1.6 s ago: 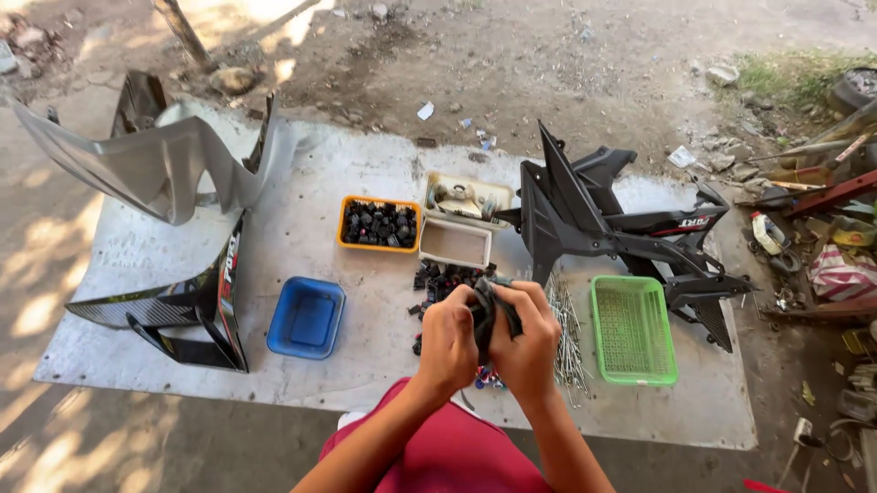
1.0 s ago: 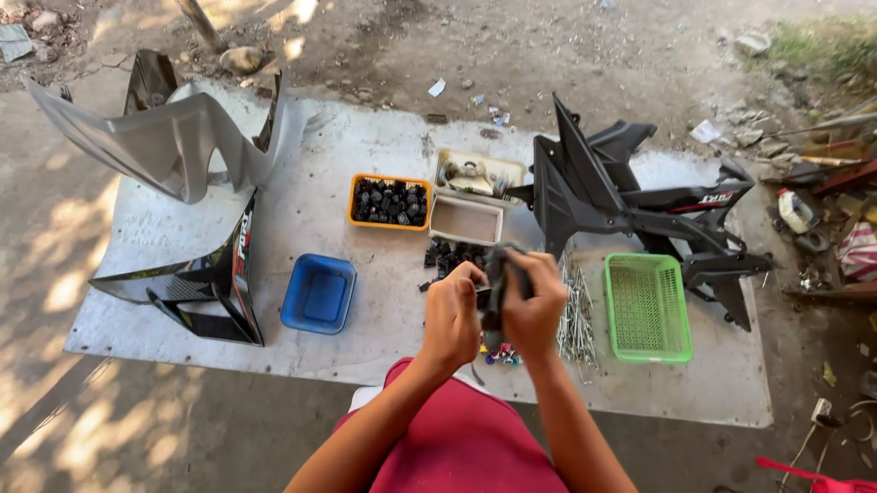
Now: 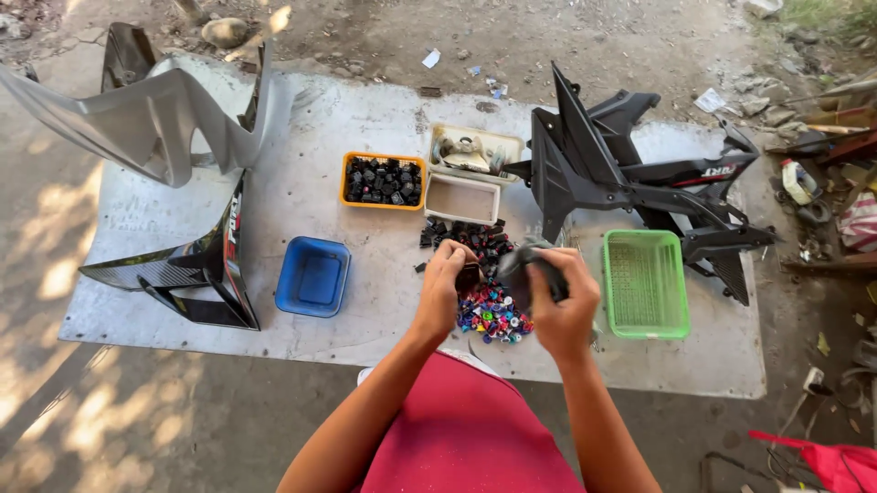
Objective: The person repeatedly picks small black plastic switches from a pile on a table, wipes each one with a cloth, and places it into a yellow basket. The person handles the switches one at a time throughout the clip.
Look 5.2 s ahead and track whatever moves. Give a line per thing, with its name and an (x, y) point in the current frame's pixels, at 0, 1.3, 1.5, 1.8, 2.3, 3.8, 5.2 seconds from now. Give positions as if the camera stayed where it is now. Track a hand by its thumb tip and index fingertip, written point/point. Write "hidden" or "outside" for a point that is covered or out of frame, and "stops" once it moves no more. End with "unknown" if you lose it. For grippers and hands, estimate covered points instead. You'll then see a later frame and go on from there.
grey-blue cloth: (528, 273) (506, 280) (481, 286) (473, 283) (473, 279) (477, 289) (447, 278)
left hand: (456, 250)/(477, 270) (436, 228)/(486, 269) (443, 233)/(488, 254) (451, 233)/(481, 254) (433, 238)/(461, 260) (450, 243)/(477, 265) unknown
right hand: (524, 263)/(526, 254) (511, 271)/(509, 268) (475, 284)/(472, 276) (473, 278)/(469, 274) (468, 281)/(465, 277) (476, 272)/(474, 270) (467, 282)/(468, 254)

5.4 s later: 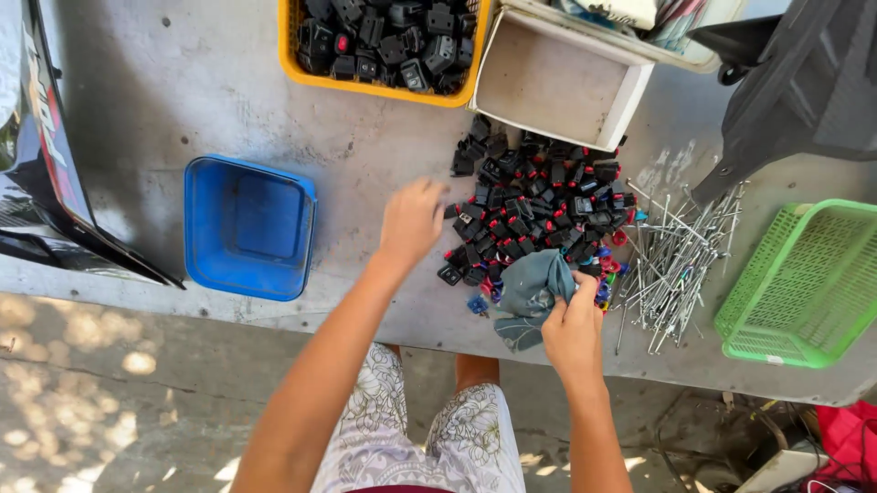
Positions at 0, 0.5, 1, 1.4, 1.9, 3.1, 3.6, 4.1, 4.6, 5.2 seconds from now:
grey-blue cloth: (532, 294) (541, 326) (528, 477) (586, 463) outside outside outside outside outside outside
small black plastic switch: (451, 211) (434, 227) (521, 490) hidden hidden hidden hidden hidden hidden hidden
left hand: (446, 197)/(446, 186) (443, 234)/(447, 220) (516, 446)/(531, 419) (544, 379)/(549, 347) (632, 403)/(651, 373) (571, 379)/(575, 367) unknown
right hand: (562, 302)/(568, 277) (546, 326)/(562, 346) (542, 458)/(542, 442) (577, 470)/(590, 476) outside outside unknown

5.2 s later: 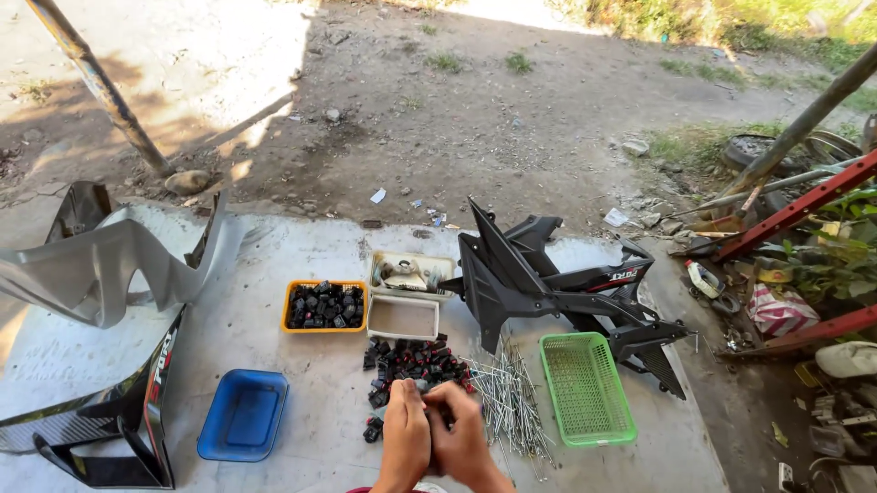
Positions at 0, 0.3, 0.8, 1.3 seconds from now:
grey-blue cloth: (430, 401) (434, 454) (424, 442) (400, 405)
left hand: (407, 385)/(421, 403) (410, 393)/(423, 401) (410, 400)/(411, 415) (342, 365)/(338, 370)
right hand: (429, 405)/(427, 402) (438, 436)/(434, 432) (431, 424)/(428, 418) (440, 387)/(436, 386)

